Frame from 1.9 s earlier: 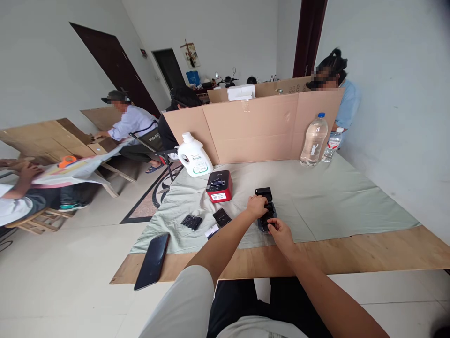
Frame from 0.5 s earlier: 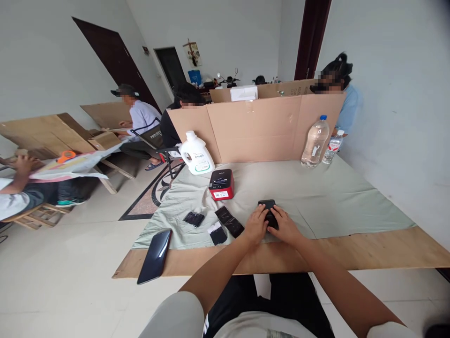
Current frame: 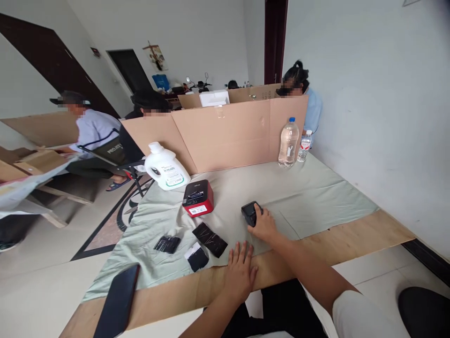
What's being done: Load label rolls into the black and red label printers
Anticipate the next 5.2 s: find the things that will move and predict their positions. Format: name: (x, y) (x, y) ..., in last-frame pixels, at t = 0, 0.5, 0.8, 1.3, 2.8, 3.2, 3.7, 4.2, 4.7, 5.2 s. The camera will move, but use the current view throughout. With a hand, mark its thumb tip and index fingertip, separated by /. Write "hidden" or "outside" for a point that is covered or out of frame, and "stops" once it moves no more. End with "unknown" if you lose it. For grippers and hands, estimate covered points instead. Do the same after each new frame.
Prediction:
small black label printer: (251, 213) (291, 176) stops
red and black label printer: (198, 197) (198, 197) (198, 197) (208, 192) (252, 219) stops
black label roll with white streaks: hidden hidden hidden hidden hidden hidden hidden (246, 214) (175, 229) (180, 229)
left hand: (254, 266)/(253, 247) (252, 272)/(258, 256) (185, 207)/(186, 205) (194, 192)/(200, 189) (239, 226)/(239, 205) (239, 218)/(234, 198) (248, 212)/(251, 211) (252, 217)/(252, 208) (190, 214)/(189, 210) (198, 224)/(196, 219)
right hand: (249, 224)/(257, 203) (285, 181)/(298, 173) (245, 184)/(250, 174) unknown

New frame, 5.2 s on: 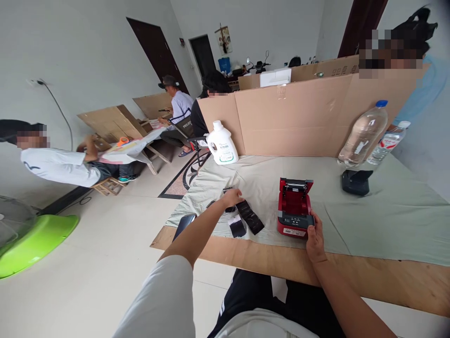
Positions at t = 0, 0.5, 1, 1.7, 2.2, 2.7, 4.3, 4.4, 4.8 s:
red and black label printer: (295, 211) (295, 209) (295, 209) (295, 209) (295, 212) (296, 212) (242, 170) stops
black label roll with long wide strip: (250, 217) (280, 228) (304, 218) (302, 217) (304, 222) hidden hidden hidden hidden
left hand: (241, 199)/(240, 194) (270, 220)/(275, 213) (296, 209)/(299, 203) (299, 208)/(300, 203) (289, 191)/(292, 183) (287, 215)/(291, 207) (235, 167)/(236, 164) (234, 171)/(232, 170) (283, 225)/(283, 209)
right hand: (311, 225)/(311, 211) (294, 235)/(302, 209) (296, 228)/(295, 221) (296, 225)/(294, 219) (291, 230)/(290, 223) (301, 221)/(308, 207) unknown

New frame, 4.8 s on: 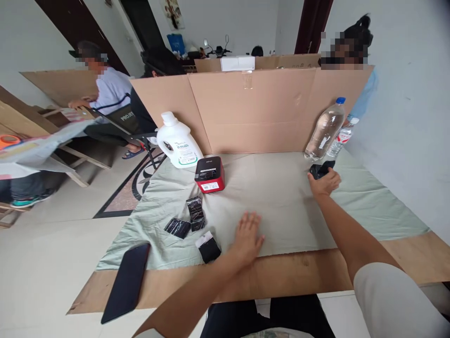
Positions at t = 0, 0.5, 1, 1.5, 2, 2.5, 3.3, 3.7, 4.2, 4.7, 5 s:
small black label printer: (320, 172) (312, 178) (268, 222) (268, 222) (270, 224) (268, 222) (271, 225) (271, 223) stops
left hand: (262, 235)/(261, 216) (283, 283)/(283, 253) (267, 269)/(273, 266) (260, 256)/(265, 247) (260, 238)/(261, 226) (258, 218)/(257, 217) (260, 222)/(262, 220) (260, 218)/(265, 208) (270, 218)/(272, 209) stops
right hand: (308, 173)/(329, 169) (306, 186)/(328, 180) (262, 234)/(281, 216) (284, 219)/(273, 221) (272, 234)/(274, 223) (272, 234)/(278, 215) (276, 232)/(280, 217) (276, 233)/(278, 218) (283, 231)/(279, 220) stops

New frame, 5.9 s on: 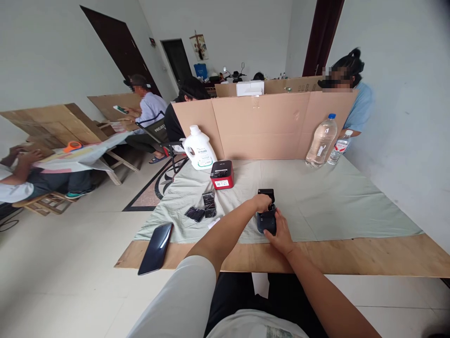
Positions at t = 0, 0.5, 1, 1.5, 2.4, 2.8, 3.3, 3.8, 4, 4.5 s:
black label roll with trailing strip: (269, 207) (268, 214) (227, 231) (197, 233) stops
white label roll with short black strip: (214, 223) (214, 223) (214, 223) (215, 231) (269, 211) (271, 208) (271, 206) (269, 208) (266, 208) hidden
left hand: (267, 213)/(267, 209) (266, 212)/(268, 209) (227, 224)/(234, 216) (212, 226)/(212, 220) (265, 218)/(271, 213) (266, 209)/(268, 205) (266, 207)/(268, 205) (264, 206)/(267, 208) (260, 191)/(261, 186) (264, 215)/(268, 211)
right hand: (265, 229)/(274, 210) (263, 230)/(275, 210) (263, 229)/(275, 209) (262, 229)/(275, 209) (273, 227)/(268, 221) (274, 222)/(270, 217) (274, 219)/(269, 215) (270, 221)/(267, 217) stops

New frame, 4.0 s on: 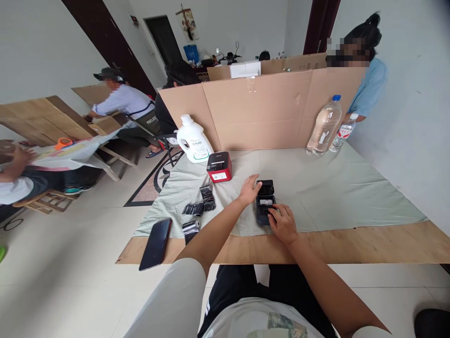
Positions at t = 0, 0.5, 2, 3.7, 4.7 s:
small black label printer: (265, 206) (266, 209) (315, 167) (320, 172) (320, 172)
red and black label printer: (219, 166) (219, 166) (219, 166) (268, 198) (268, 197)
left hand: (259, 183)/(260, 178) (264, 208)/(268, 204) (263, 231)/(270, 218) (253, 204)/(256, 197) (255, 201)/(256, 183)
right hand: (271, 215)/(268, 211) (269, 217)/(269, 211) (308, 174)/(318, 165) (284, 212)/(281, 200) (272, 206)/(282, 195)

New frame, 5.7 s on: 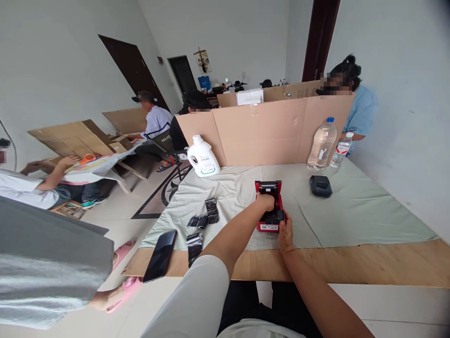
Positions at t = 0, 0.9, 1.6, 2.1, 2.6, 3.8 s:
black label roll with long wide strip: (269, 212) (206, 244) (206, 248) stops
black label roll with white streaks: (212, 210) (212, 210) (213, 212) (239, 211) (267, 212) (266, 208)
left hand: (281, 203)/(277, 201) (213, 232)/(215, 223) (214, 207)/(215, 199) (238, 208)/(244, 201) (268, 206)/(272, 200) (267, 194)/(273, 193)
right hand: (282, 221)/(284, 210) (283, 220)/(284, 211) (281, 220)/(282, 211) (271, 222)/(275, 207) (270, 225)/(267, 220) (271, 223)/(265, 217)

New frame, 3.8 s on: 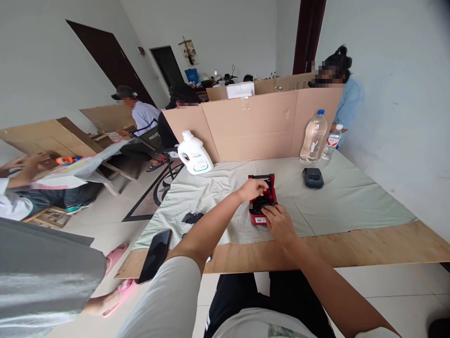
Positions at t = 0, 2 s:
right hand: (267, 216)/(260, 210) (270, 217)/(277, 198)

